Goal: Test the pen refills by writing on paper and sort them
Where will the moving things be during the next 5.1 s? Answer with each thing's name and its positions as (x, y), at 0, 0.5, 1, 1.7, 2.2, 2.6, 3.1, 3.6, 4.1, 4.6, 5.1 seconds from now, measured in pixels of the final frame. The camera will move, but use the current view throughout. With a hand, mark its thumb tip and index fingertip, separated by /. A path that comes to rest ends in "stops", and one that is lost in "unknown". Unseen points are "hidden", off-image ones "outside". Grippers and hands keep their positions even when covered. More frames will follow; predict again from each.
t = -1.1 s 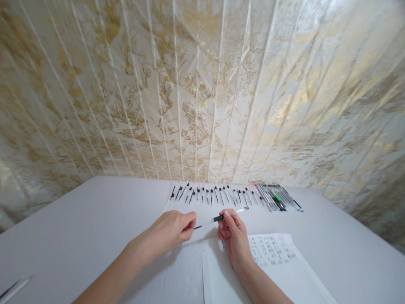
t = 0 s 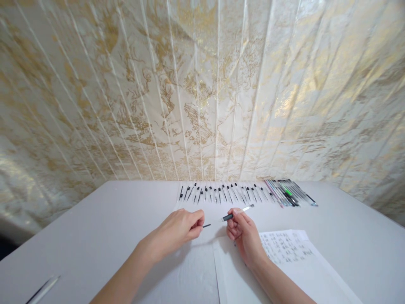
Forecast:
clear pen with black grip: (238, 212) (231, 218) (231, 214) (215, 219) (218, 222) (219, 223) (219, 221) (215, 214) stops
black ink refill: (209, 225) (203, 212) hidden hidden hidden hidden hidden hidden hidden hidden hidden
left hand: (197, 228)/(195, 234) (206, 215)/(206, 208) (188, 227)/(191, 222) (198, 204)/(199, 206) (201, 201)/(199, 204) (202, 201)/(199, 205) (206, 204)/(207, 206) (199, 198)/(199, 199) (195, 196)/(196, 197) stops
right hand: (234, 210)/(230, 214) (231, 213)/(221, 213) (234, 214)/(234, 214) (218, 225)/(216, 221) (218, 225)/(217, 223) (218, 226)/(218, 223) (219, 223)/(219, 224) (223, 217)/(222, 224) (225, 214)/(223, 224) (227, 213)/(222, 230) (223, 216)/(222, 219)

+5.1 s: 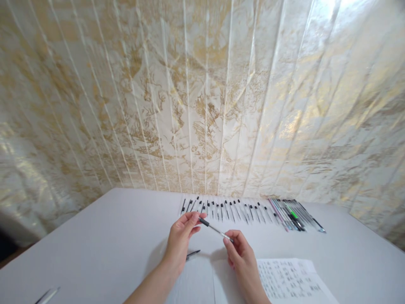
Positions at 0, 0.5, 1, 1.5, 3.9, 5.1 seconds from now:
clear pen with black grip: (216, 231) (216, 232) (228, 235) (245, 240) (269, 272) (268, 275)
left hand: (197, 213)/(199, 215) (198, 214)/(200, 216) (210, 225)/(211, 226) (212, 226)/(216, 231) (228, 286)/(229, 281) outside/(231, 284)
right hand: (225, 237)/(224, 239) (227, 235)/(227, 246) (237, 232)/(233, 231) (239, 229)/(231, 233) (241, 270)/(248, 275) (243, 272)/(246, 281)

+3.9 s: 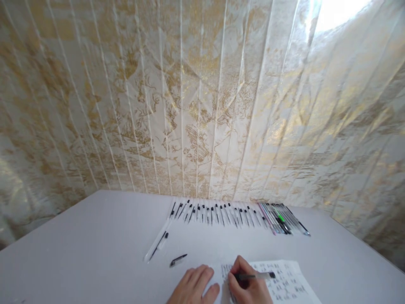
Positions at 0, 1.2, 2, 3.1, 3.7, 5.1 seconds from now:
clear pen with black grip: (254, 276) (253, 279) (253, 280) (249, 274) (236, 276) (234, 266)
pen cap with black clip: (178, 260) (178, 260) (178, 260) (185, 260) (204, 276) (208, 298)
left hand: (214, 292)/(215, 288) outside/(217, 291) outside/(221, 292) (180, 263)/(183, 266) (204, 277)/(207, 283) (218, 301)/(218, 303)
right hand: (228, 275)/(234, 280) (229, 277)/(232, 286) (231, 279)/(233, 286) (230, 268)/(225, 265) (219, 277)/(219, 280) (223, 276)/(219, 287)

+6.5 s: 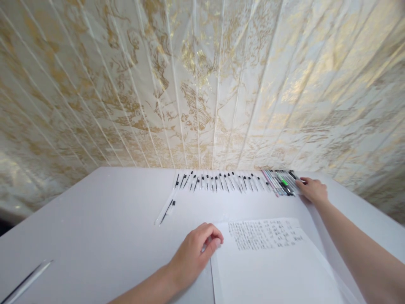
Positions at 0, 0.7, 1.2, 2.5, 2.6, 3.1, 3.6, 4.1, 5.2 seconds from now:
clear pen with black grip: (299, 180) (298, 176) (308, 182) stops
translucent pen barrel: (164, 209) (170, 192) (170, 193) (215, 244) (215, 245) (213, 252) (207, 250) (209, 250) (211, 246)
black ink refill: (166, 211) (166, 211) (166, 211) (168, 206) (169, 207) (192, 207) (200, 203) (203, 208) hidden
left hand: (218, 239)/(223, 246) (169, 198)/(171, 198) (166, 200)/(164, 206) (165, 210)/(165, 215) (163, 210)/(164, 216) (191, 207)/(189, 206) (201, 206)/(202, 203) (205, 212)/(206, 212) (177, 207)/(184, 205)
right hand: (296, 178)/(301, 180) (288, 174)/(289, 171) (211, 226)/(208, 228) (217, 215)/(215, 229) (214, 218)/(214, 229) (205, 235)/(197, 237) (199, 244)/(195, 245) (204, 239)/(199, 240) (209, 230)/(202, 229)

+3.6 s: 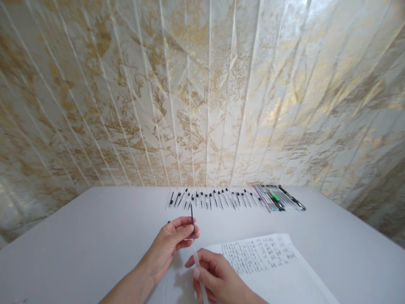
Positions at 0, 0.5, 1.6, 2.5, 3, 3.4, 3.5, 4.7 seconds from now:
translucent pen barrel: (200, 274) (202, 273) (204, 268) hidden hidden hidden (202, 262) (212, 265)
left hand: (194, 226)/(195, 223) (198, 231)/(199, 232) (170, 228)/(177, 225) (181, 221)/(185, 223) (183, 222)/(187, 225) (185, 221)/(187, 221) (191, 220)/(191, 219) (209, 222)/(202, 233)
right hand: (192, 268)/(188, 271) (196, 261)/(192, 264) (201, 251)/(195, 251) unknown

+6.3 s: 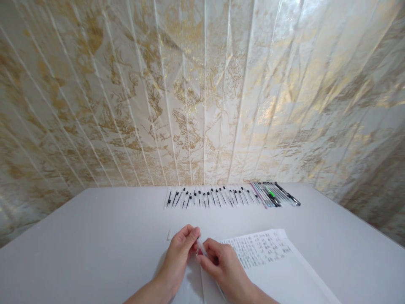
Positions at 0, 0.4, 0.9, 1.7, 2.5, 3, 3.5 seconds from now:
translucent pen barrel: (209, 263) (209, 265) (208, 261) (203, 252) (201, 245) (201, 246) (201, 251)
left hand: (199, 226)/(199, 239) (200, 227)/(200, 240) (201, 228)/(201, 240) (193, 220)/(196, 224) (191, 216)/(194, 220) stops
right hand: (201, 257)/(210, 264) (201, 257)/(209, 264) (202, 255)/(211, 266) (195, 256)/(206, 254) (198, 250)/(204, 251) (199, 250)/(204, 254) (199, 252)/(199, 267)

